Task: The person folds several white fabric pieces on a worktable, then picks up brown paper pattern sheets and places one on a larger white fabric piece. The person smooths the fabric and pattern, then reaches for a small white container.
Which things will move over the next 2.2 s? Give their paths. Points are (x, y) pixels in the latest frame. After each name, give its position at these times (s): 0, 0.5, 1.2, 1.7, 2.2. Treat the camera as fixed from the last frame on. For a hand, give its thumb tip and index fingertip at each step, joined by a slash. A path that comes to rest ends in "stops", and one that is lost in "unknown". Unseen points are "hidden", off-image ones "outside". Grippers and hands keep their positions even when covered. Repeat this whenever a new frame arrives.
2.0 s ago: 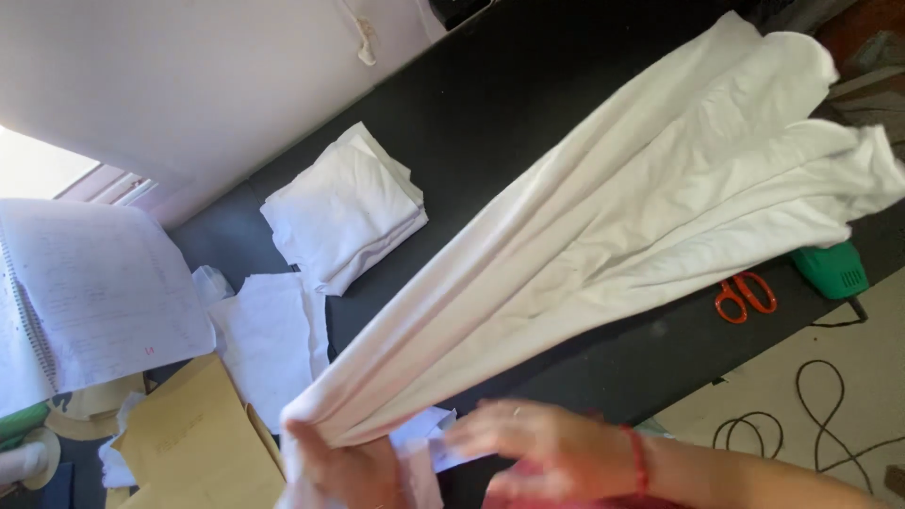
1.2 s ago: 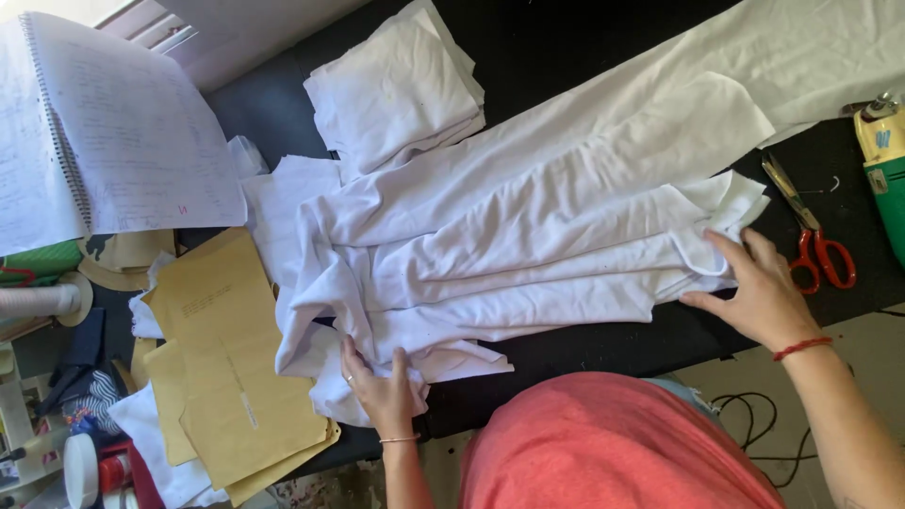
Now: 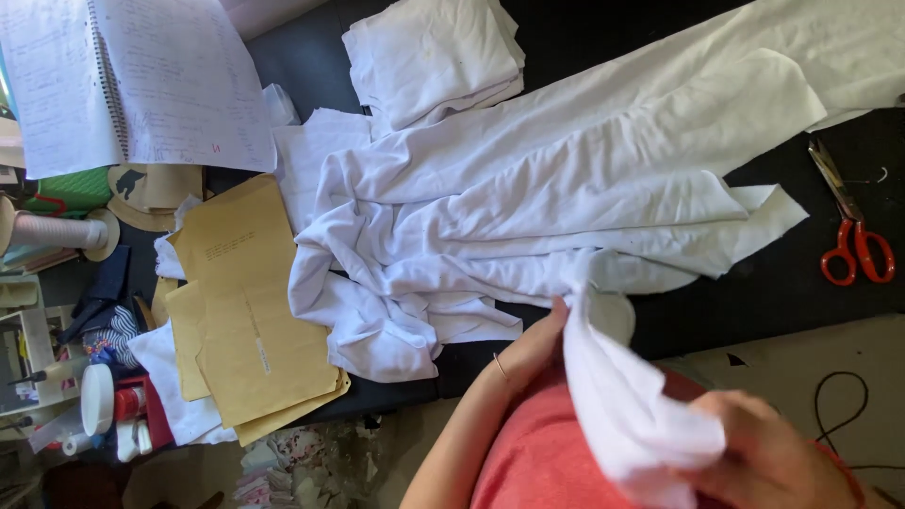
large white fabric piece: (566, 226) (541, 247) (510, 118) (561, 190) (580, 184)
left hand: (562, 299)/(598, 307) (465, 334)/(476, 301) (188, 207)/(212, 178) (422, 322)/(397, 295) (460, 345)/(455, 310)
right hand: (700, 458)/(702, 441) (692, 276)/(695, 259) unknown

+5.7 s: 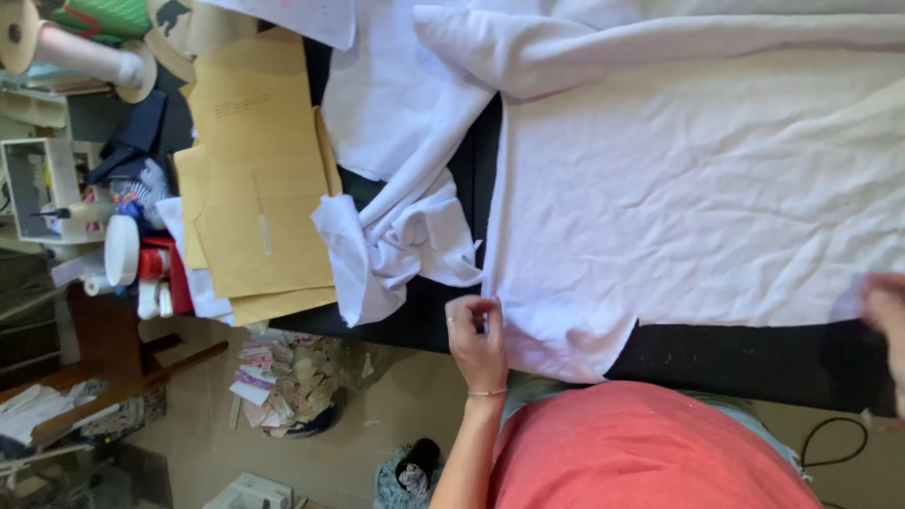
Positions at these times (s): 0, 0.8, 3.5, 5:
large white fabric piece: (679, 177) (610, 220) (763, 114) (763, 114)
creased brown paper pattern sheet: (283, 304) (283, 304) (288, 287) outside
left hand: (494, 295)/(492, 299) (503, 362)/(479, 367) (299, 290)/(296, 299) (111, 488)/(101, 486)
right hand: (846, 305)/(834, 293) (675, 355)/(666, 356) unknown

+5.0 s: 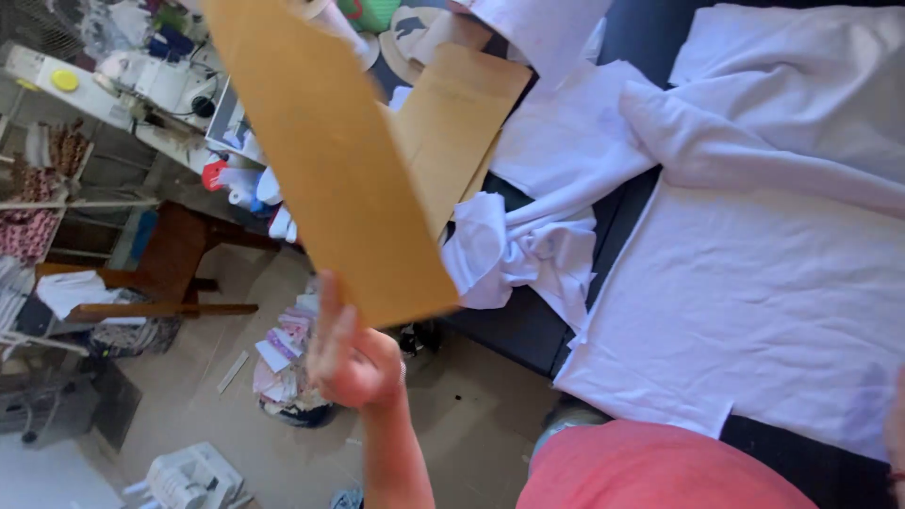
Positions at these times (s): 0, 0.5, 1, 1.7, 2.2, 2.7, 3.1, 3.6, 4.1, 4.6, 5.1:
large white fabric piece: (764, 240) (764, 240) (764, 240) (764, 240) (764, 240) (764, 240) (764, 240) outside outside outside (852, 204)
creased brown paper pattern sheet: (337, 156) outside (857, 383) (800, 315) (803, 317) (794, 310) (794, 312) (807, 309) (807, 309) (812, 306) (806, 313)
left hand: (358, 318)/(351, 314) (686, 333)/(704, 353) (625, 322)/(618, 307) (637, 300)/(622, 266) (628, 295)/(621, 263) (627, 291)/(622, 262) (627, 293)/(622, 263) (734, 351)/(747, 356) (896, 442)/(886, 425) (876, 399)/(885, 399) (865, 437)/(879, 429)

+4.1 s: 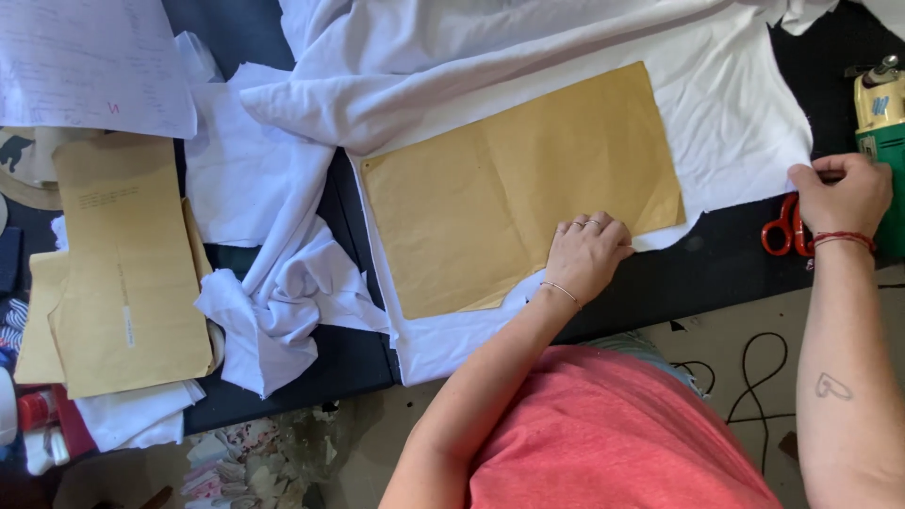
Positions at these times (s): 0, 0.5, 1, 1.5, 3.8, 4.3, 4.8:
large white fabric piece: (530, 59) (526, 57) (504, 77) (504, 77) (312, 157) (279, 155) (416, 50)
left hand: (629, 250)/(618, 241) (603, 225)/(607, 221) (606, 265)/(609, 253) (417, 314)/(393, 298) (252, 319)/(234, 323) outside (40, 95)/outside
right hand: (795, 171)/(811, 169) (811, 128)/(832, 115) (668, 215)/(683, 201) (674, 209)/(690, 194) unknown

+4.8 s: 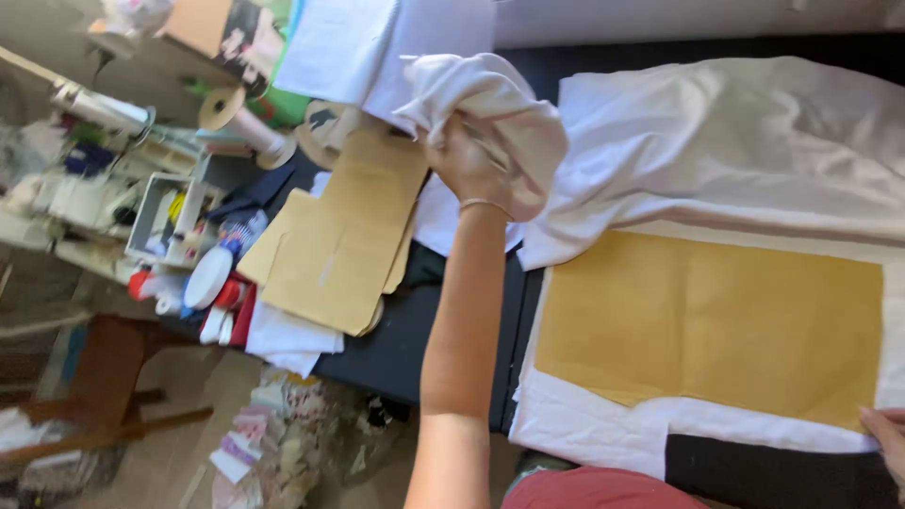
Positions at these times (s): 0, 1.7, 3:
large white fabric piece: (707, 177) (882, 212) (882, 212)
left hand: (455, 113)/(437, 97) (733, 344)/(750, 323) (703, 398)/(700, 373)
right hand: (864, 411)/(872, 416) outside (718, 368)/(712, 366)

